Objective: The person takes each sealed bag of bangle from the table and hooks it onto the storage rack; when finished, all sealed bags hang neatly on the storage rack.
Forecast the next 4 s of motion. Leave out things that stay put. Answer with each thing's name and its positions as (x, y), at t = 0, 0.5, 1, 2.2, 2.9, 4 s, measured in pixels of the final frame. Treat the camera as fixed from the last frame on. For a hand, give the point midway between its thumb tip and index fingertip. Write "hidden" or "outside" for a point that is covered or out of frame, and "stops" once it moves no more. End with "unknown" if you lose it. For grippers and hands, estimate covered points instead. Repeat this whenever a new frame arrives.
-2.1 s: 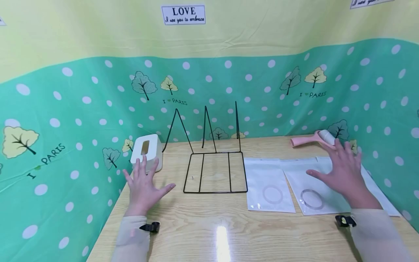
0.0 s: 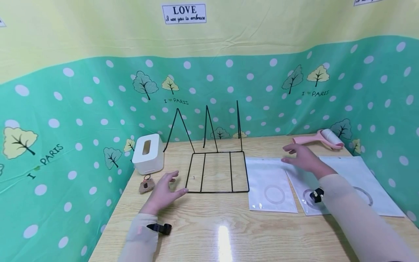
sealed bag with pale pink bangle: (270, 184) (270, 184) (270, 184) (272, 182) (270, 181) (273, 176)
left hand: (180, 181) (183, 186) stops
right hand: (282, 154) (276, 159) (272, 160) (274, 160) (272, 154) (287, 151)

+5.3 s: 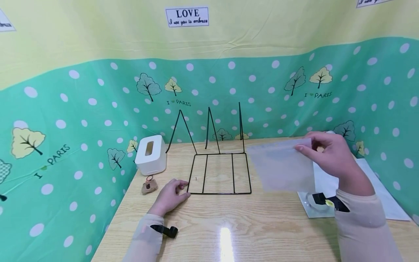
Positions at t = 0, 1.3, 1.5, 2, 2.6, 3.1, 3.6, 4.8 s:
sealed bag with pale pink bangle: (284, 167) (260, 168) (256, 168) (244, 168) (236, 168) (231, 168) (225, 169) (208, 172)
left hand: (186, 190) (186, 190) (186, 189) (186, 190) (186, 189) (189, 188) (194, 188) (188, 189)
right hand: (300, 150) (278, 150) (273, 149) (260, 150) (251, 151) (245, 151) (239, 152) (224, 160)

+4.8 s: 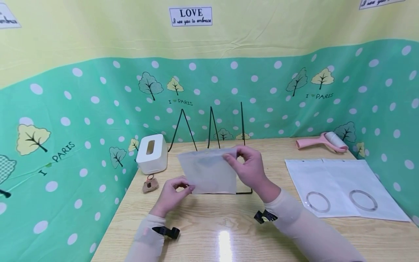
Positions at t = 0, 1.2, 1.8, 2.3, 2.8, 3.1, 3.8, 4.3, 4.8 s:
sealed bag with pale pink bangle: (210, 172) (189, 170) (183, 170) (178, 170) (174, 169) (173, 169) (177, 161) (178, 156) (180, 151)
left hand: (190, 189) (170, 182) (164, 180) (159, 180) (156, 180) (156, 179) (157, 172) (156, 162) (158, 157)
right hand: (226, 159) (207, 160) (200, 160) (193, 159) (188, 158) (190, 157) (193, 148) (193, 143) (193, 136)

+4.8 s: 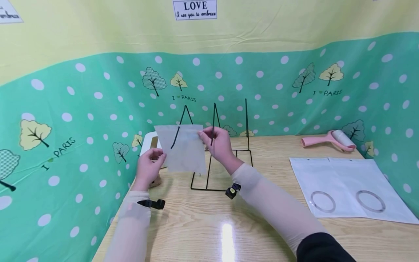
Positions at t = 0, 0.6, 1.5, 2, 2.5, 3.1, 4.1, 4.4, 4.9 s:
sealed bag with pale pink bangle: (183, 148) (183, 143) (186, 139) stops
left hand: (161, 154) (162, 148) (165, 142) (165, 143) (164, 143) (161, 148) (176, 170) (181, 173) (188, 179)
right hand: (196, 134) (197, 128) (199, 124) (199, 125) (200, 125) (208, 132) (246, 145) (267, 137) (296, 126)

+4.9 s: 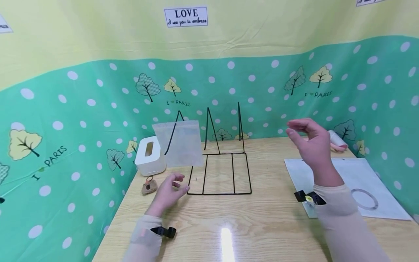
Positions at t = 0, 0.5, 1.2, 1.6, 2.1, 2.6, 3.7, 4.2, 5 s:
right hand: (288, 127) (301, 122) (316, 120) (312, 123) (311, 132) (309, 144) (301, 154) (304, 158) (305, 161)

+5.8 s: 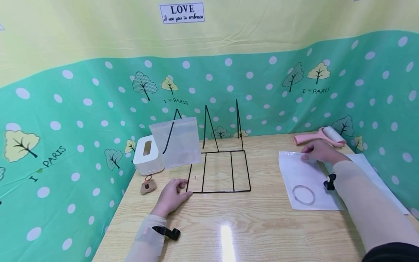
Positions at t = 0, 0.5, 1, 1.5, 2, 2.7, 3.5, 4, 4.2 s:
sealed bag with purple bangle: (306, 180) (301, 175) (300, 173) (299, 173) (302, 170) (305, 164) (307, 153) stops
right hand: (301, 157) (299, 151) (302, 147) (303, 145) (309, 143) (316, 137) (322, 134) (326, 130) (325, 130)

